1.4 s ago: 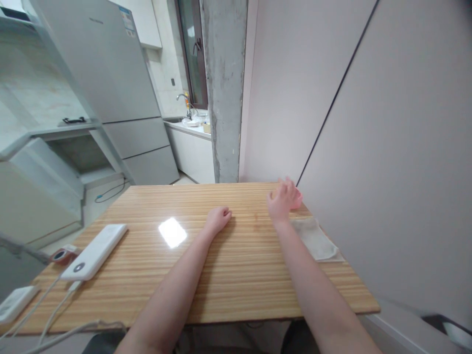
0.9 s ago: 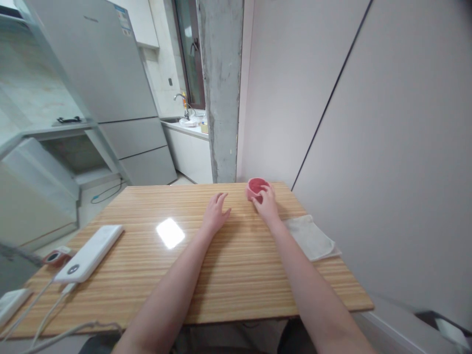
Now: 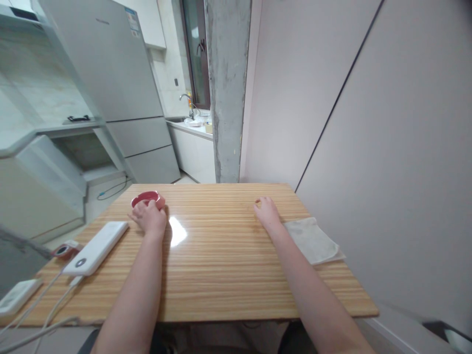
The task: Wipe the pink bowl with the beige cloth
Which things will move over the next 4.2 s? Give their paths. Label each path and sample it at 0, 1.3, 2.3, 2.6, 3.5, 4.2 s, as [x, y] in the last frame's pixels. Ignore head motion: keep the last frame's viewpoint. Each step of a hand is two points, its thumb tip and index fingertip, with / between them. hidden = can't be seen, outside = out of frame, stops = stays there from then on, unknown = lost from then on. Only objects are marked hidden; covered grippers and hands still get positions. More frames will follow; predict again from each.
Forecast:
pink bowl: [148, 203] [149, 207] [149, 207] [149, 207] [214, 201] [232, 211]
beige cloth: [313, 241] [150, 249] [138, 247] stops
left hand: [162, 207]/[156, 203] [163, 234]/[158, 219] [239, 217]/[241, 217] [236, 216]/[240, 215] [221, 213]/[218, 209] [221, 214]/[219, 201]
right hand: [256, 205]/[256, 203] [243, 198]/[243, 204] [228, 215]/[227, 209] [229, 214]/[227, 208] [240, 203]/[237, 196] [239, 204]/[236, 198]

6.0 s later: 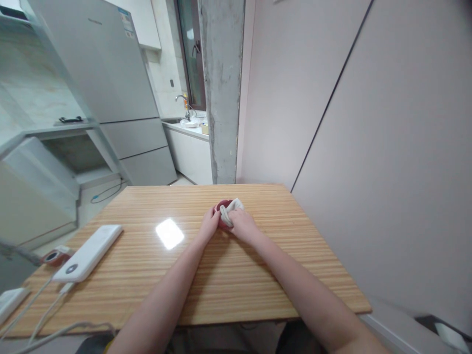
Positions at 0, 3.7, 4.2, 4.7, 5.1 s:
beige cloth: [231, 211] [231, 206] [227, 206] [230, 204] [230, 201]

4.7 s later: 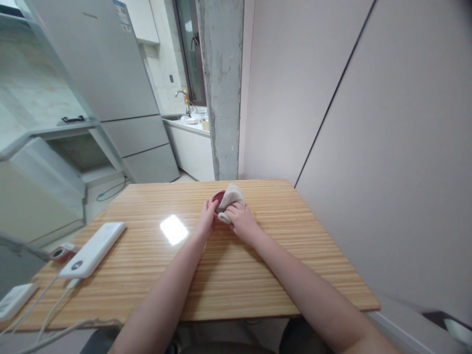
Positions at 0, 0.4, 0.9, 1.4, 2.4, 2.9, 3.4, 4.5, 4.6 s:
pink bowl: [222, 204] [221, 201] [223, 207] [223, 203] [224, 208] [221, 204] [226, 206] [228, 213] [221, 204]
right hand: [227, 219]/[223, 218] [225, 214]/[221, 214] [225, 223]/[222, 222] [225, 220]/[222, 220] [225, 227]/[219, 223] [224, 222]/[218, 213] [226, 217]/[224, 218] [234, 214]/[232, 213] [227, 216]/[224, 212]

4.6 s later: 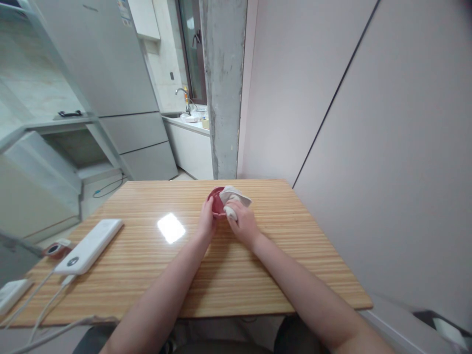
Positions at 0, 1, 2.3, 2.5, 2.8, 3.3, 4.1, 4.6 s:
pink bowl: [221, 203] [220, 201] hidden hidden [228, 205] [234, 210] [228, 202] [226, 202]
beige cloth: [234, 200] [233, 201] [230, 209] [234, 206] [245, 209] [249, 199] [241, 208] [239, 208]
right hand: [226, 214]/[223, 210] [226, 216]/[222, 211] [219, 228]/[209, 212] [228, 217]/[222, 203] [253, 191]/[238, 186] [252, 193]/[241, 186] [245, 199]/[240, 189] [244, 198]/[238, 190]

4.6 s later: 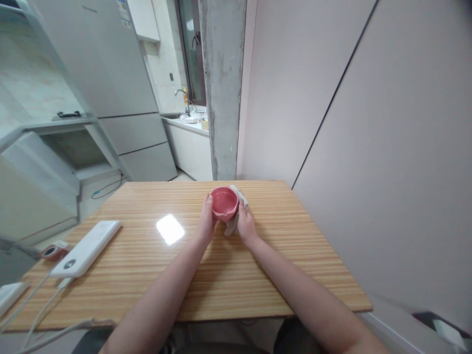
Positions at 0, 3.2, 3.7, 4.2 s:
pink bowl: [224, 204] [227, 214] [221, 207] [232, 195]
beige cloth: [237, 209] [232, 229] [229, 225] [222, 238]
right hand: [242, 200]/[236, 191] [238, 203]/[233, 202] [235, 201]/[225, 203] [230, 211]/[237, 201]

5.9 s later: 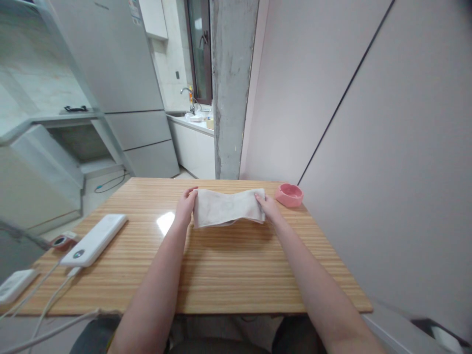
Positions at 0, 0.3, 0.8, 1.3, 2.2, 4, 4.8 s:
pink bowl: [289, 196] [289, 196] [289, 196] [289, 196] [289, 196] [289, 196] [255, 188]
beige cloth: [229, 207] [235, 210] [229, 211] [228, 213] [244, 214] [307, 239] [307, 239]
left hand: [197, 191]/[197, 189] [209, 208]/[204, 198] [204, 209]/[196, 195] [236, 213]/[237, 197] [226, 208]/[224, 202] [233, 218]/[232, 220] [233, 211]/[234, 197]
right hand: [253, 196]/[253, 196] [259, 207]/[259, 201] [256, 211]/[255, 202] [240, 207]/[238, 208] [260, 211]/[253, 206] [230, 203]/[229, 197] [253, 197]/[255, 199]

